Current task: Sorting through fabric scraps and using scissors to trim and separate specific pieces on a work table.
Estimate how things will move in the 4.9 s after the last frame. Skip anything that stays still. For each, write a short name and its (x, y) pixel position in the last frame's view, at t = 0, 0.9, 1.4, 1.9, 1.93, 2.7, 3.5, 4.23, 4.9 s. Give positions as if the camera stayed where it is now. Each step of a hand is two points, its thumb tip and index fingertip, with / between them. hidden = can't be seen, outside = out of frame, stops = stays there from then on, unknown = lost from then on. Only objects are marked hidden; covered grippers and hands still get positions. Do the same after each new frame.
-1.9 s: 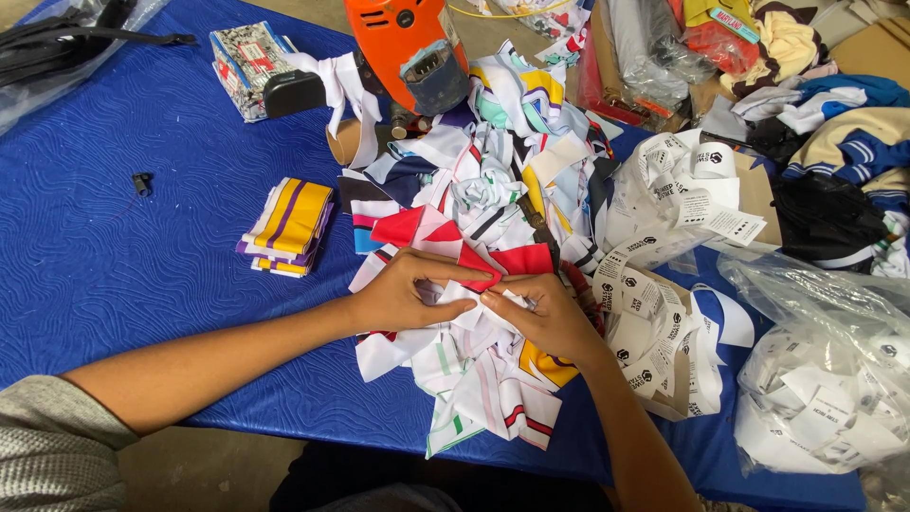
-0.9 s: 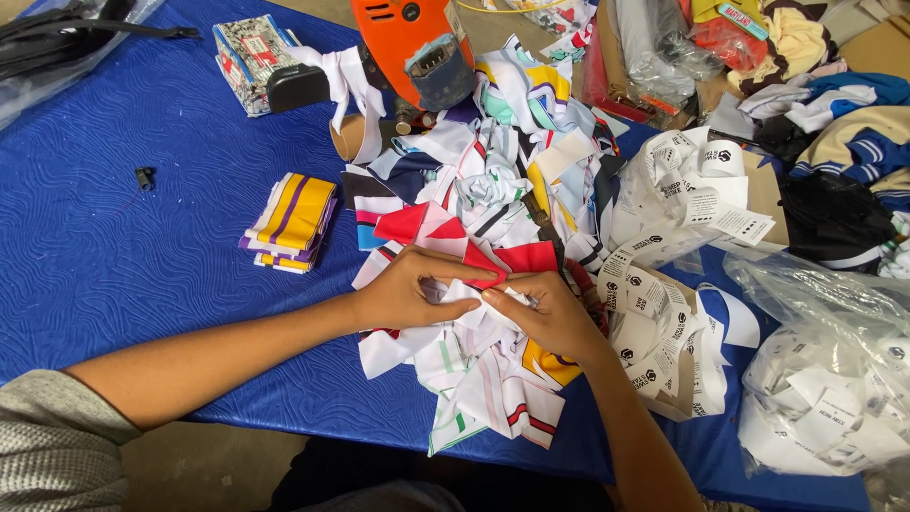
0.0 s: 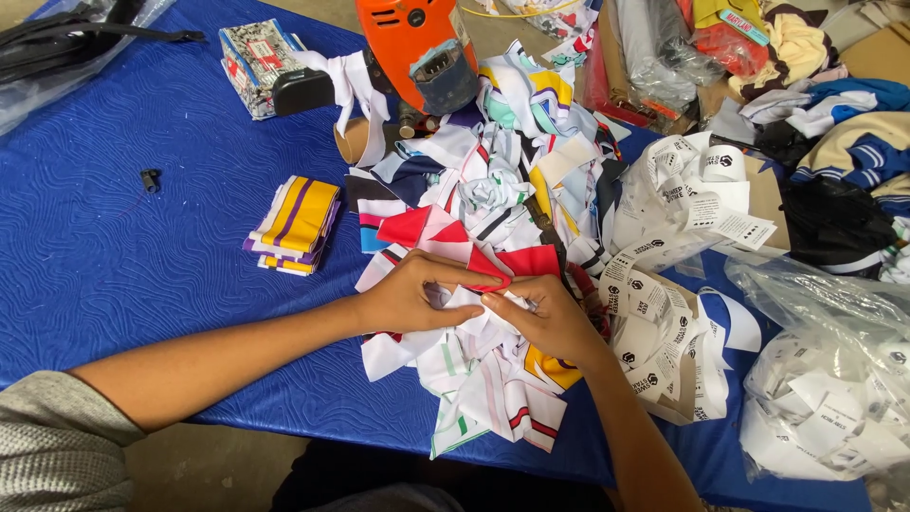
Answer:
red and white fabric strip: (488, 270) (489, 268) (489, 269) (491, 268) (490, 268) (491, 268) (473, 238) (480, 240) (482, 248)
left hand: (480, 315)/(504, 287) (479, 314)/(503, 284) (479, 316)/(503, 283) (478, 314)/(503, 282) (477, 314)/(503, 282) (479, 316)/(507, 279) (475, 286)/(486, 230) (477, 304)/(498, 241) (470, 286)/(498, 251)
right hand: (484, 300)/(518, 337) (484, 303)/(503, 338) (484, 302)/(493, 333) (483, 302)/(505, 336) (483, 302)/(505, 337) (485, 299)/(513, 336) (506, 268)/(514, 241) (472, 288)/(472, 290) (513, 266)/(506, 264)

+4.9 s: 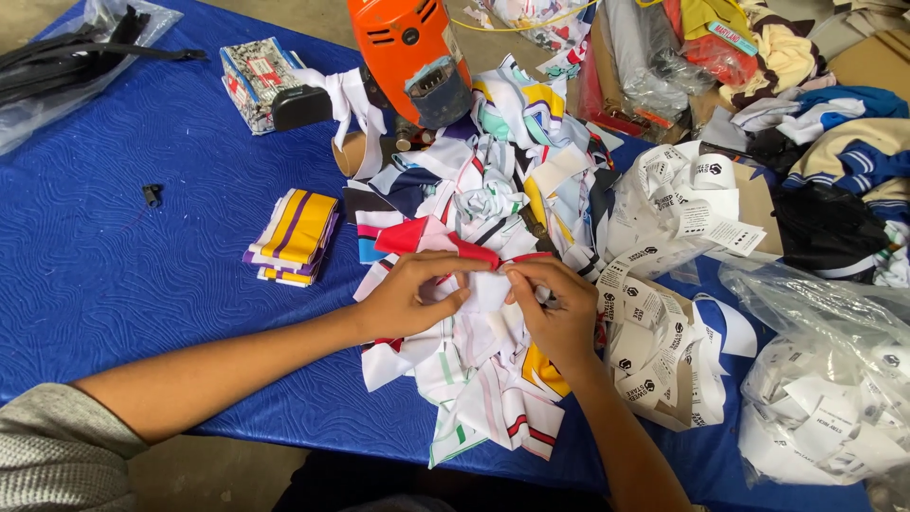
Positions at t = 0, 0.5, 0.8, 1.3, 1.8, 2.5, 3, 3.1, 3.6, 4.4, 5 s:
red and white fabric strip: (478, 257) (461, 265) (455, 280) (485, 305) (482, 290) (461, 280) (464, 294) (465, 296) (488, 285) (504, 269) (462, 299)
white fabric scrap: (488, 292) (487, 286) (527, 270) hidden hidden hidden hidden hidden hidden hidden hidden
left hand: (467, 294)/(493, 260) (470, 293)/(482, 277) (469, 289)/(485, 273) (476, 333)/(502, 325) (476, 325)/(497, 311) (458, 259)/(460, 233) (476, 307)/(480, 270) (475, 299)/(477, 260) (473, 285)/(486, 275) (467, 282)/(485, 274) (461, 283)/(477, 271)
right hand: (509, 274)/(501, 273) (492, 282)/(490, 264) (545, 256)/(543, 241) (497, 282)/(491, 256) (502, 290)/(490, 271) (478, 303)/(478, 303) (486, 284)/(485, 276) (490, 282)/(489, 276) (522, 267)/(518, 264) (553, 260)/(547, 262) (473, 289)/(480, 273)

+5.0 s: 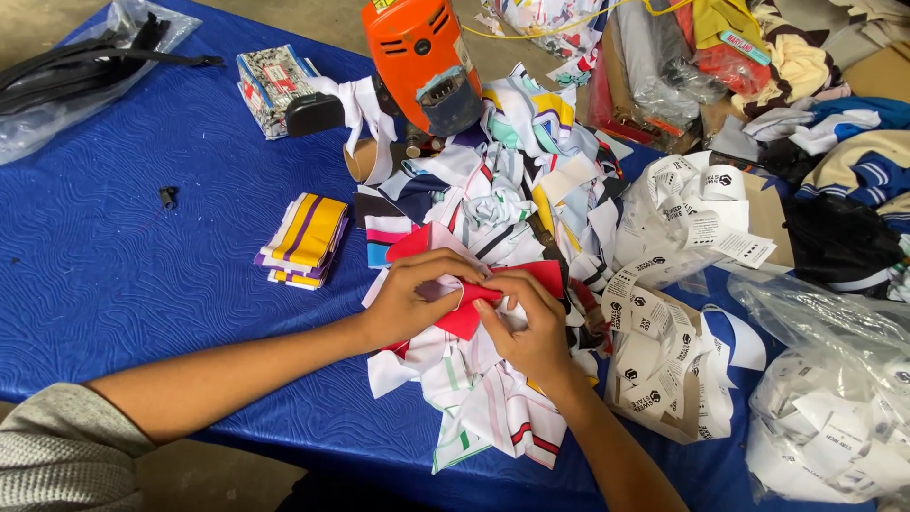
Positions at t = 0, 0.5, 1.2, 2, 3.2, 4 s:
red and white fabric strip: (469, 307) (508, 279) (480, 298) (480, 297) (476, 318) (477, 341)
left hand: (469, 291)/(484, 280) (476, 286)/(475, 273) (473, 293)/(479, 282) (465, 291)/(494, 276) (471, 305)/(489, 302) (464, 320)/(492, 311)
right hand: (480, 297)/(487, 282) (537, 279)/(536, 286) (486, 304)/(496, 301) (491, 302)/(497, 296) (470, 326)/(481, 312) (490, 336)/(486, 307)

